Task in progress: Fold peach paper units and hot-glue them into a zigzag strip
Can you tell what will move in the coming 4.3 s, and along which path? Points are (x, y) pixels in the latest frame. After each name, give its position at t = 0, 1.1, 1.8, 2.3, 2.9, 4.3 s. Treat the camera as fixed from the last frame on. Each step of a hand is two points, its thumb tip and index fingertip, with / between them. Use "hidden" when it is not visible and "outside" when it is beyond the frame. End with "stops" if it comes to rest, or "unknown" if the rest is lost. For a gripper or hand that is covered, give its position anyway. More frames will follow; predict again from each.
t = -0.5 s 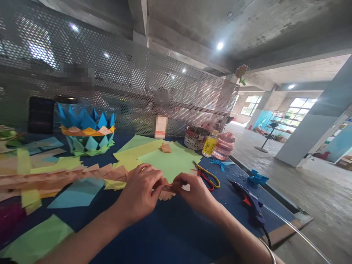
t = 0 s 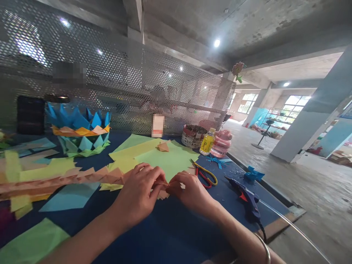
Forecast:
peach paper zigzag strip: (88, 177) (91, 177) (86, 177) (84, 179) (87, 184) (106, 186)
small folded peach paper unit: (163, 147) (163, 147) (163, 147) (162, 144) (175, 166) (179, 178)
left hand: (160, 180)/(164, 183) (158, 176)/(159, 184) (157, 179)/(162, 183) (159, 188)/(168, 188) (161, 192)/(168, 191) (169, 193)/(173, 195)
right hand: (167, 189)/(170, 189) (177, 188)/(176, 192) (191, 157)/(185, 145) (164, 146)/(166, 143) (174, 168)/(173, 164) (251, 202)/(254, 211)

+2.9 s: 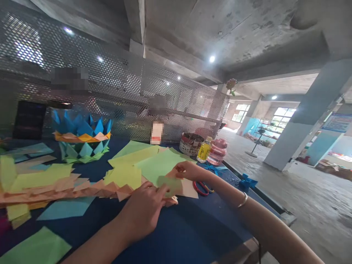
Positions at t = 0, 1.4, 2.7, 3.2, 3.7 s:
peach paper zigzag strip: (91, 191) (110, 192) (106, 192) (107, 188) (111, 187)
small folded peach paper unit: (174, 173) (178, 185) stops
dark blue hot glue gun: hidden (248, 204) (238, 191) (210, 202) (206, 200)
left hand: (161, 198)/(168, 198) (169, 199)/(173, 202) (166, 197)/(166, 202) (165, 193)/(168, 200) (163, 193)/(175, 196)
right hand: (173, 175)/(172, 171) (245, 208)/(249, 217) (230, 197)/(222, 199) (204, 212)/(203, 202) (200, 211)/(200, 200)

